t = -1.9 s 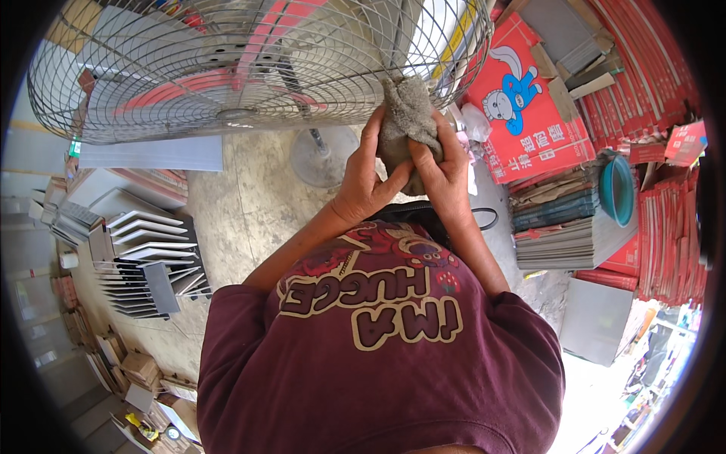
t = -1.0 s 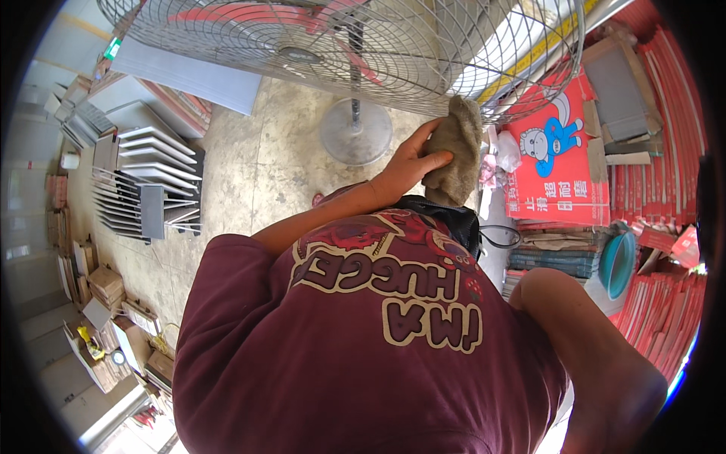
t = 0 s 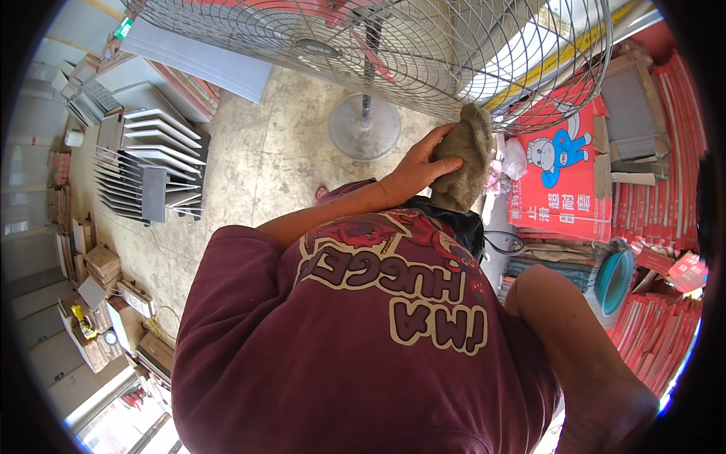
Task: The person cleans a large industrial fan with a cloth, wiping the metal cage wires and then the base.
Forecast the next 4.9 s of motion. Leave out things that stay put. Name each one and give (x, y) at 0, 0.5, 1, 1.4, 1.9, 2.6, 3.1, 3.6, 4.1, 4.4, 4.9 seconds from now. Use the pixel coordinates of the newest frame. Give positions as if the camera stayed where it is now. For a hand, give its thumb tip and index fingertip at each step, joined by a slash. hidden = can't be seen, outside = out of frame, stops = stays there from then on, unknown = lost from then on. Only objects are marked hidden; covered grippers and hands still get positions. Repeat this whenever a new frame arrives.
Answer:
grey-brown cleaning cloth: (465, 159) (462, 155) (473, 140) (461, 132) (450, 134) (436, 140) (440, 146) (438, 140) (433, 142) (427, 143) (407, 142)
left hand: (459, 160)/(459, 127) (458, 159)/(457, 122) (461, 168)/(464, 114) (459, 148)/(458, 102) (447, 151)/(441, 101) (435, 147)/(433, 113) (439, 157)/(433, 120) (436, 151)/(433, 112) (428, 156)/(427, 117) (420, 146)/(421, 119) (396, 138)/(403, 115)
right hand: outside (631, 365)/(634, 362) (482, 162)/(511, 130) (468, 146)/(493, 115) (459, 150)/(476, 117) (443, 146)/(457, 119) (454, 145)/(463, 126) (454, 137)/(442, 135) (444, 143)/(445, 128) (435, 147)/(443, 131) (400, 151)/(423, 129)

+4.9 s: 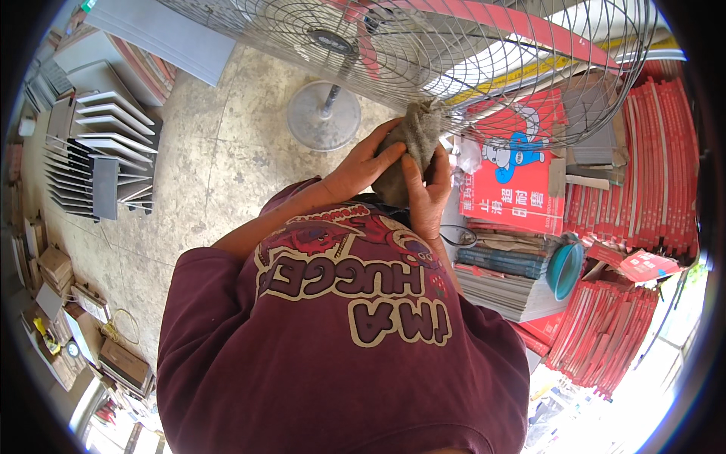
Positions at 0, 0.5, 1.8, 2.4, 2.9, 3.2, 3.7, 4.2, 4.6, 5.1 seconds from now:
grey-brown cleaning cloth: (410, 151) (389, 154) (428, 128) (416, 134) (404, 132) (411, 107) (396, 122) (387, 129) (386, 93) (374, 97)
left hand: (401, 147)/(404, 122) (377, 133)/(400, 135) (430, 114)/(436, 113) (418, 118)/(427, 124) (398, 120)/(406, 115) (402, 101)/(409, 94) (394, 104)/(402, 113) (382, 114)/(392, 118) (378, 90)/(382, 76) (365, 86)/(375, 86)
right hand: (405, 160)/(425, 139) (384, 164)/(415, 136) (435, 138)/(452, 114) (427, 136)/(438, 112) (415, 143)/(423, 110) (424, 121)/(431, 90) (408, 122)/(416, 96) (397, 133)/(403, 101) (395, 133)/(415, 83) (394, 144)/(406, 103)

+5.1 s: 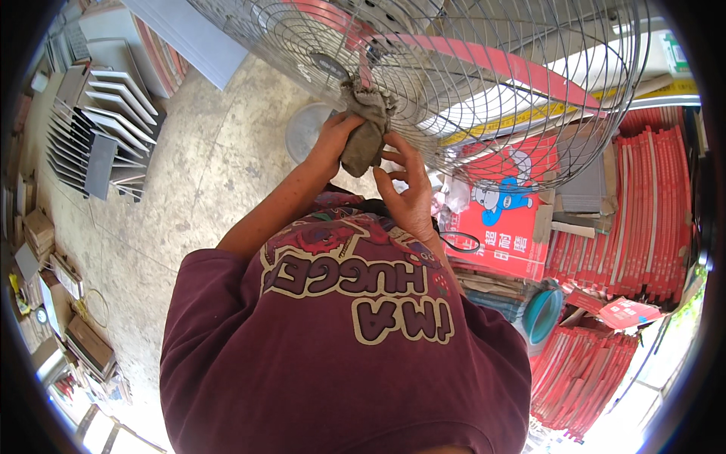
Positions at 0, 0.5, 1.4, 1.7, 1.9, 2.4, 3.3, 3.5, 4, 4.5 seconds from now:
grey-brown cleaning cloth: (366, 126) (354, 137) (356, 120) (351, 128) (358, 137) (389, 155) (398, 145) (395, 153) (391, 170) (388, 169)
left hand: (359, 114)/(369, 115) (343, 126)/(355, 128) (347, 109)/(355, 106) (347, 115)/(356, 117) (350, 121)/(360, 126) (382, 153)/(388, 137) (391, 135)/(399, 130) (392, 143)/(398, 141) (393, 152)/(394, 149) (390, 153)/(389, 148)
right hand: (377, 173)/(394, 135) (374, 176)/(376, 149) (389, 182)/(392, 157) (388, 182)/(390, 158) (390, 175)/(402, 152) (396, 175)/(409, 147) (405, 163)/(423, 138) (402, 164)/(419, 144) (408, 168)/(413, 151) (406, 165)/(409, 154)

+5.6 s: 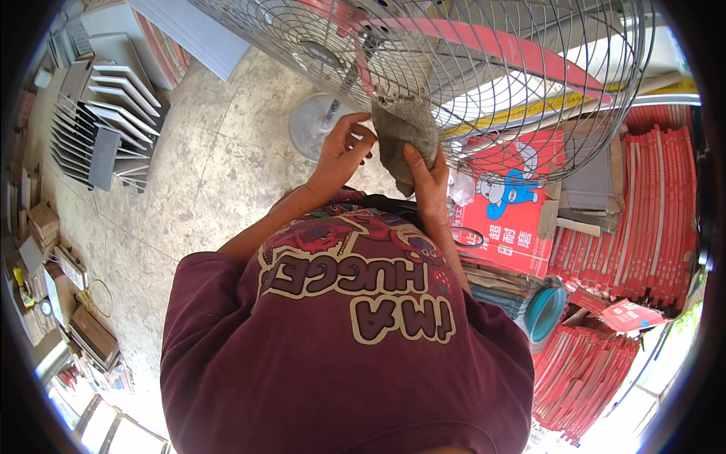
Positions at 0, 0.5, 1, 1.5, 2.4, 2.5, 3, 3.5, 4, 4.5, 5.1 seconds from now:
grey-brown cleaning cloth: (405, 141) (403, 147) (418, 152) (408, 159) (418, 170) (421, 168) (442, 167) (436, 183) (460, 176) (454, 188) (451, 197)
left hand: (369, 140)/(368, 115) (385, 133)/(386, 83) (385, 123)/(383, 81) (380, 121)/(383, 78) (396, 132)/(409, 93) (400, 131)/(416, 94) (399, 130)/(414, 94) stops
right hand: (409, 147)/(418, 135) (406, 157)/(408, 143) (431, 157)/(429, 143) (415, 166)/(414, 153) (431, 172)/(426, 163) (429, 175)/(428, 163) (456, 174)/(450, 161) (453, 185)/(442, 172) (474, 187)/(468, 171) (469, 209)/(468, 184) (469, 198)/(455, 192)

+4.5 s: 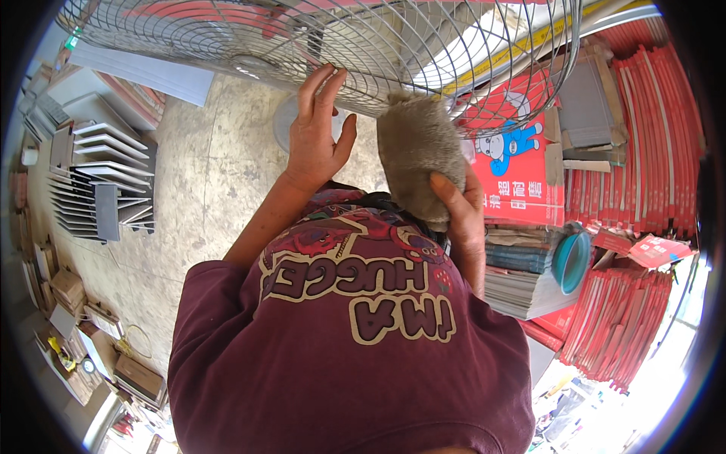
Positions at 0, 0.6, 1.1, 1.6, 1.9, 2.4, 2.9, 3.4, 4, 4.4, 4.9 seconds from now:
grey-brown cleaning cloth: (421, 155) (433, 164) (475, 167) (528, 172) (514, 162) (468, 168) (467, 171) (497, 159) (520, 88) (452, 107) (385, 144)
left hand: (351, 117)/(345, 74) (348, 116)/(348, 76) (346, 115)/(348, 77) (347, 117)/(349, 80) (346, 117)/(348, 81) (348, 116)/(349, 79) (346, 117)/(349, 80) (349, 120)/(348, 83) (349, 123)/(352, 89) (355, 133)/(352, 90) (372, 145)/(353, 97)
right hand: (441, 173)/(438, 147) (451, 160)/(437, 158) (509, 165)/(480, 146) (555, 206)/(532, 160) (535, 176)/(511, 150) (480, 167)/(468, 158) (485, 169)/(475, 161) (523, 164)/(520, 135) (547, 126)/(554, 73) (458, 123)/(456, 97) (399, 140)/(386, 136)

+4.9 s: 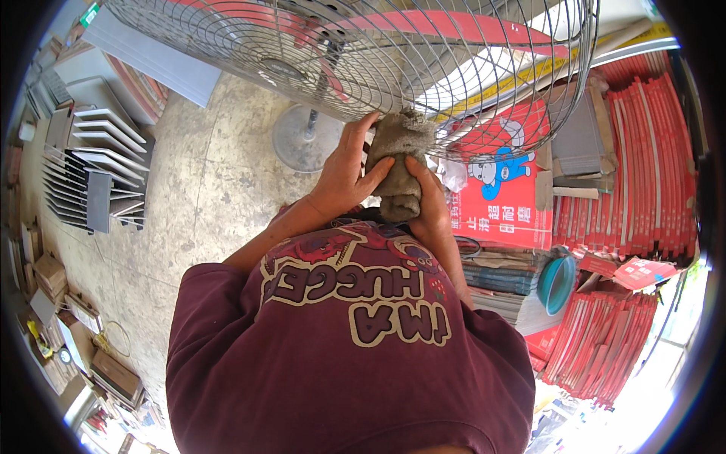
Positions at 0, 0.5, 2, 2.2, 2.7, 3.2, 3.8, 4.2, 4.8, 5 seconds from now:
grey-brown cleaning cloth: (400, 162) (421, 146) (359, 143) (341, 134) (371, 97) (365, 131) (283, 90) (356, 125) (269, 109) (232, 84)
left hand: (390, 162)/(377, 115) (408, 201)/(404, 125) (371, 175)/(354, 121) (350, 160)/(328, 105) (377, 144)/(369, 87) (359, 161)/(363, 119) (299, 114)/(272, 68) (353, 155)/(357, 115) (268, 125)/(256, 91) (244, 107)/(215, 70)
right hand: (413, 159)/(399, 154) (428, 184)/(436, 123) (368, 167)/(370, 144) (379, 163)/(372, 133) (384, 172)/(373, 154) (373, 179)/(370, 159) (375, 169)/(369, 146) (371, 169)/(366, 149) stops

